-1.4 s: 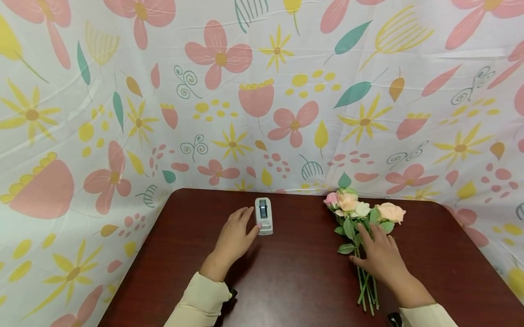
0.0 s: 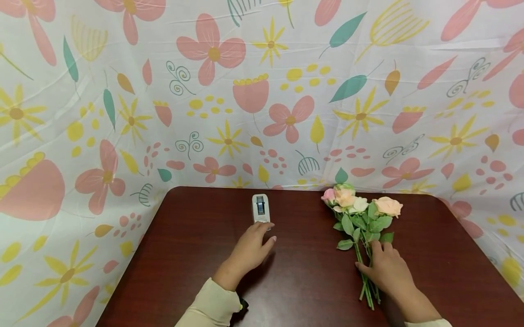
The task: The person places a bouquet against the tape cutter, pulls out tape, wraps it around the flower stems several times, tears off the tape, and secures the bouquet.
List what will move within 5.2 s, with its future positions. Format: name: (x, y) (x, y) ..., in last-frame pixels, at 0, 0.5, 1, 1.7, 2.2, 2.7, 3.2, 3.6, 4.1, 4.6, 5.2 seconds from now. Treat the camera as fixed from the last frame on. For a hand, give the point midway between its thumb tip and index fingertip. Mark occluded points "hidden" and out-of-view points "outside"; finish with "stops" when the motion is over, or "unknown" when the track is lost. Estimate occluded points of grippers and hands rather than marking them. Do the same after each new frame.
bouquet of roses: (360, 226) (361, 227) (360, 228) (359, 228) (354, 227) (346, 225) (336, 227) (326, 224) (310, 219) (290, 215) (281, 213)
left hand: (284, 231) (290, 236) (296, 240) (303, 242) (309, 243) (316, 242) (322, 238) (322, 238) (318, 227) (313, 227) (313, 223)
right hand: (373, 255) (373, 255) (374, 254) (375, 254) (368, 254) (362, 249) (356, 251) (346, 252) (330, 247) (317, 247) (311, 242)

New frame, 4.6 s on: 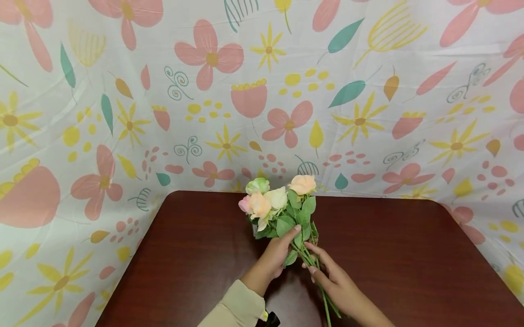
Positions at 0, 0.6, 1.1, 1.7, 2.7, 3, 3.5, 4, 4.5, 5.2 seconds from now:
bouquet of roses: (288, 221) (279, 219) (273, 216) (260, 214) (255, 212) (255, 210) (253, 209) (234, 237) (228, 247) (223, 249)
left hand: (311, 233) (312, 229) (309, 228) (299, 224) (294, 220) (293, 224) (285, 249) (301, 246) (293, 247) (277, 254)
right hand: (316, 254) (310, 248) (310, 253) (301, 241) (298, 249) (301, 246) (301, 242) (288, 250) (284, 262) (289, 259)

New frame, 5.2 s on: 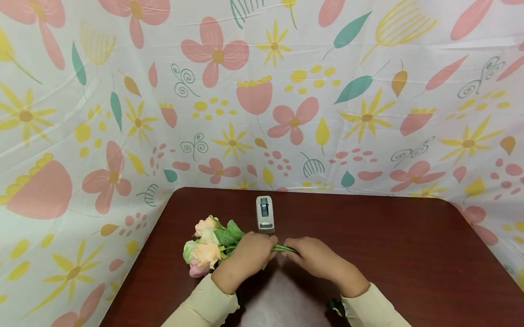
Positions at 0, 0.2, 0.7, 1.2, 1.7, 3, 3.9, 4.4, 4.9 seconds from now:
bouquet of roses: (228, 245) (227, 246) (222, 242) (224, 243) (224, 245) (223, 240) (222, 236) stops
left hand: (282, 251) (281, 250) (275, 246) (278, 245) (280, 249) (275, 244) (268, 234) stops
right hand: (294, 256) (295, 251) (294, 244) (302, 229) (301, 229) (283, 243) (282, 235) (280, 224) (275, 222)

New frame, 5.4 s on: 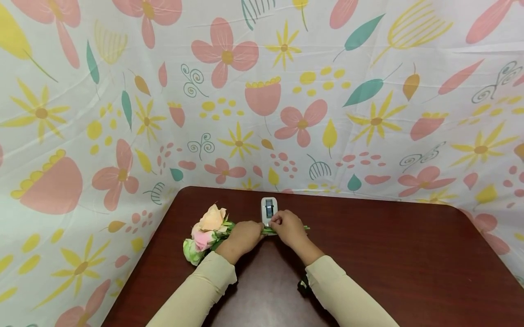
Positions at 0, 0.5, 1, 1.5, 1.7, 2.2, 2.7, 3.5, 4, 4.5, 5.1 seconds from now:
right hand: (279, 223) (279, 220) (280, 218) (282, 217) (282, 219) (283, 227) (282, 233) (282, 234) (283, 228) (280, 216) (279, 217)

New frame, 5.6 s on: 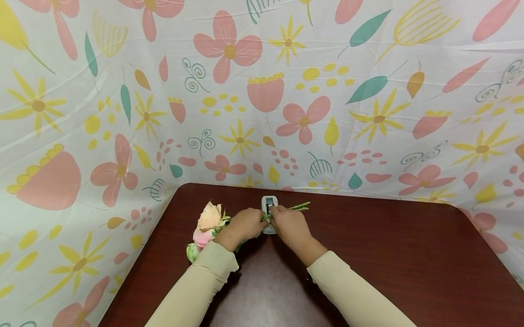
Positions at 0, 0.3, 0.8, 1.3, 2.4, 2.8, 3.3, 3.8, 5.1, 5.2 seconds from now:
right hand: (280, 215) (283, 214) (282, 218) (282, 219) (281, 222) (283, 224) stops

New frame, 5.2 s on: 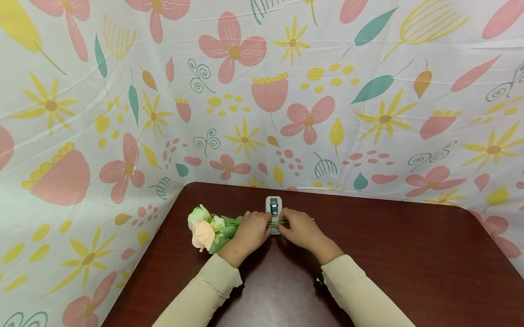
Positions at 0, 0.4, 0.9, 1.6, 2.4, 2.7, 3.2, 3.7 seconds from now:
bouquet of roses: (227, 230) (226, 230) (225, 233) (224, 239) (222, 246) stops
left hand: (278, 227) (277, 227) (277, 231) (276, 238) (275, 249) stops
right hand: (287, 225) (286, 224) (287, 229) (286, 238) (288, 248) stops

